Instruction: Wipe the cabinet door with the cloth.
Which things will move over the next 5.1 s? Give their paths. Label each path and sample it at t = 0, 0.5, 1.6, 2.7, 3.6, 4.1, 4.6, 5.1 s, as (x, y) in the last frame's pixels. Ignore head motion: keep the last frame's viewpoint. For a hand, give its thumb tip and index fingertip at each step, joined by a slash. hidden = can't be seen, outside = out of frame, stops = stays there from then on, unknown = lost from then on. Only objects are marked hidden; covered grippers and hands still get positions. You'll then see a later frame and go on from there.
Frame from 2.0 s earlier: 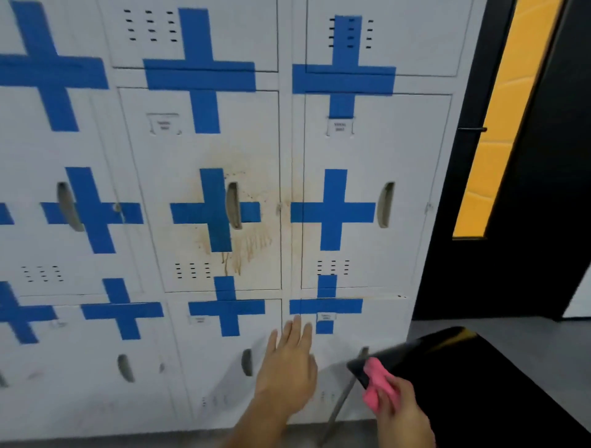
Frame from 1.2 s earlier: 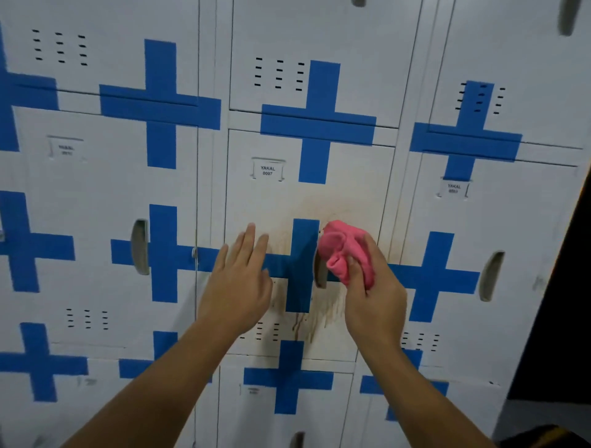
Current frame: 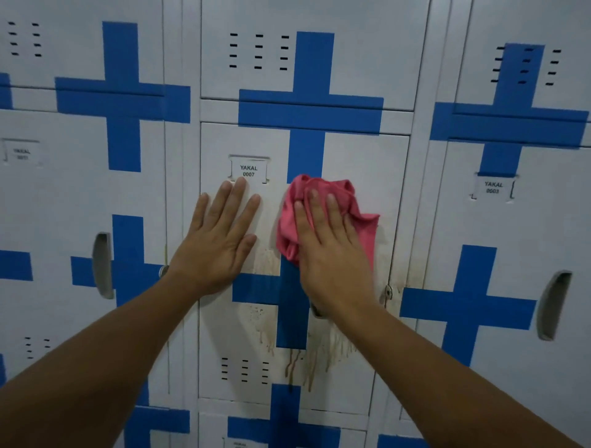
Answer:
pink cloth: (326, 220) (326, 225) (330, 240) (318, 261) (310, 276) (311, 276) (342, 264) (359, 248)
left hand: (252, 233)/(250, 192) (252, 232)/(250, 189) (251, 232)/(251, 191) (241, 240)/(251, 192) (203, 266)/(249, 193) (205, 268)/(250, 193) (211, 268)/(250, 194) (255, 244)/(252, 194)
right hand: (302, 245)/(306, 197) (305, 257)/(303, 203) (330, 269)/(309, 227) (291, 222)/(295, 176) (289, 265)/(251, 228) (298, 262)/(258, 226) (329, 244)/(295, 197) (351, 224)/(323, 165)

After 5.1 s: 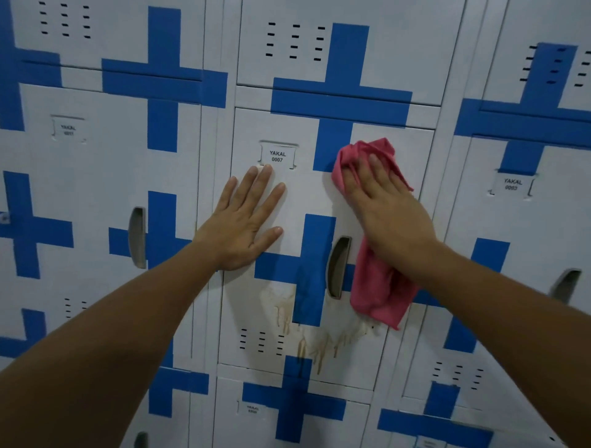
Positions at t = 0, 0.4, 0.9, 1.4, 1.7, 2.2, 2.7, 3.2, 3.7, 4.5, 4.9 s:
pink cloth: (377, 236) (367, 252) (364, 238) (354, 243) (286, 355) (278, 382) (295, 382) (290, 368) (299, 325) (309, 343) (295, 324)
right hand: (370, 213)/(349, 156) (357, 224)/(323, 186) (360, 213)/(334, 165) (349, 218)/(330, 166) (275, 364)/(273, 313) (276, 378)/(255, 336) (290, 374)/(290, 336) (280, 347)/(300, 303) (285, 297)/(308, 254) (279, 326)/(297, 282) (280, 294)/(305, 253)

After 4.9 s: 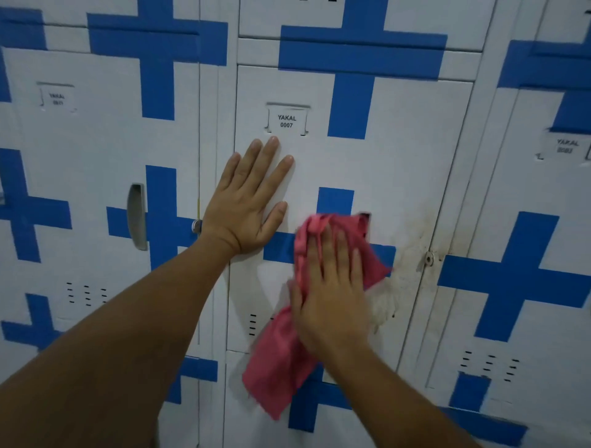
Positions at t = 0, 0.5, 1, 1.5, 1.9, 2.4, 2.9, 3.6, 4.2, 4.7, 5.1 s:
pink cloth: (308, 309) (329, 260) (341, 252) (392, 234) (419, 257) (397, 277) (392, 253) (382, 305) (374, 335) (386, 303) (389, 263)
left hand: (282, 199)/(281, 152) (282, 200)/(282, 153) (283, 200)/(284, 153) (281, 199)/(281, 151) (283, 199)/(282, 151) (287, 199)/(284, 150) (325, 200)/(329, 151) stops
right hand: (292, 276)/(319, 231) (308, 223)/(343, 177) (313, 212)/(351, 164) (391, 190)/(453, 163) (397, 204)/(456, 178) (359, 237)/(398, 193) (359, 208)/(406, 165) (342, 264)/(384, 223) (345, 291)/(395, 257) (350, 267)/(390, 226) (357, 225)/(401, 187)

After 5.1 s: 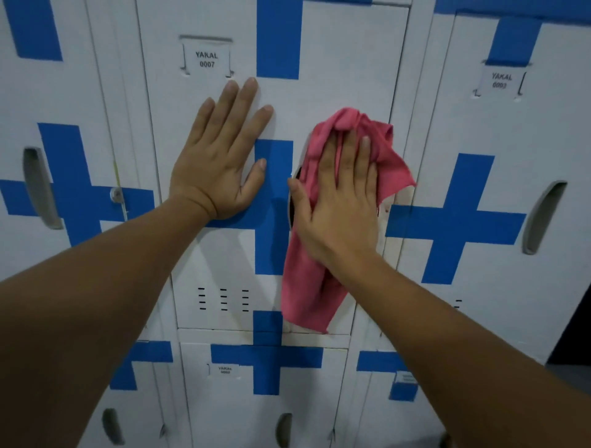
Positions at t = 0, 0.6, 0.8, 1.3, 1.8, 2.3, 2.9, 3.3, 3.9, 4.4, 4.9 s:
pink cloth: (334, 217) (333, 217) (326, 303) (321, 316) (328, 314) (312, 288) (316, 287) (319, 252) (318, 252) (315, 261) (304, 288)
right hand: (298, 178)/(342, 134) (298, 171)/(341, 122) (296, 263)/(332, 220) (309, 294)/(302, 260) (318, 297)/(298, 266) (290, 258)/(312, 216) (279, 254)/(300, 223) (274, 209)/(304, 172) (273, 212)/(307, 172) (272, 224)/(303, 182) (273, 244)/(297, 214)

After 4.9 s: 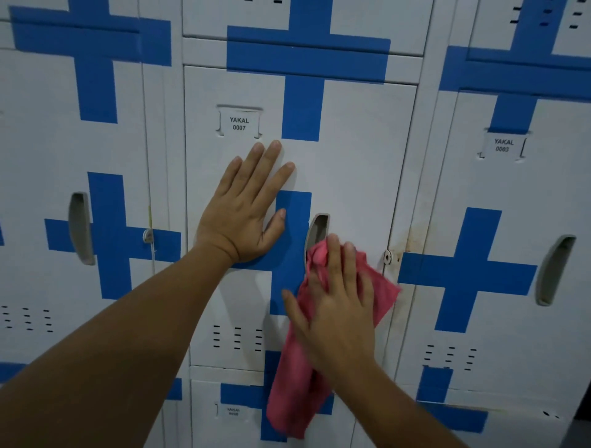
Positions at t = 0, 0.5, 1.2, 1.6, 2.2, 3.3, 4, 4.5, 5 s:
pink cloth: (319, 333) (309, 340) (307, 333) (305, 345) (315, 263) (302, 271) (313, 287) (317, 286) (268, 359)
left hand: (281, 205)/(283, 155) (281, 205)/(283, 156) (281, 204)/(282, 155) (280, 205)/(282, 156) (274, 203)/(282, 155) (266, 200)/(277, 155) stops
right hand: (289, 287)/(313, 257) (291, 296)/(313, 266) (305, 270)/(318, 246) (302, 307)/(322, 268) (290, 208)/(307, 164) (306, 224)/(311, 179) (320, 255)/(342, 216) (306, 273)/(341, 226) (272, 337)/(275, 292)

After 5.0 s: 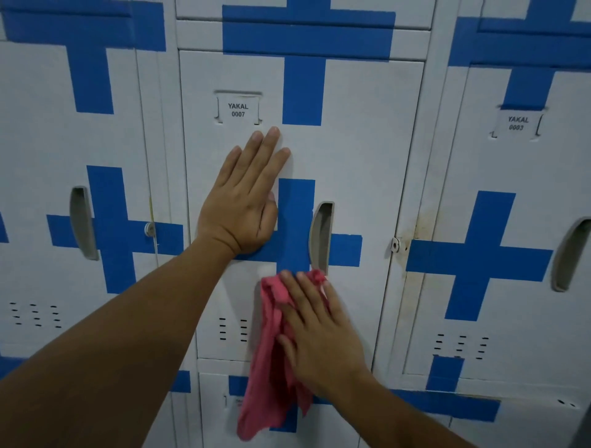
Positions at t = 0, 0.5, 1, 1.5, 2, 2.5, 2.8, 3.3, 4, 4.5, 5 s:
pink cloth: (275, 351) (273, 345) (295, 292) (280, 312) (281, 290) (296, 282) (313, 297) (305, 303) (300, 290) (306, 292) (286, 356)
right hand: (278, 329)/(280, 284) (280, 311)/(285, 263) (292, 249)/(312, 197) (289, 265)/(304, 216) (299, 243)/(316, 195) (313, 234)/(337, 190) (317, 262)/(339, 220) (307, 264)/(342, 222) (310, 249)/(346, 206) (315, 253)/(342, 211) (285, 321)/(302, 279)

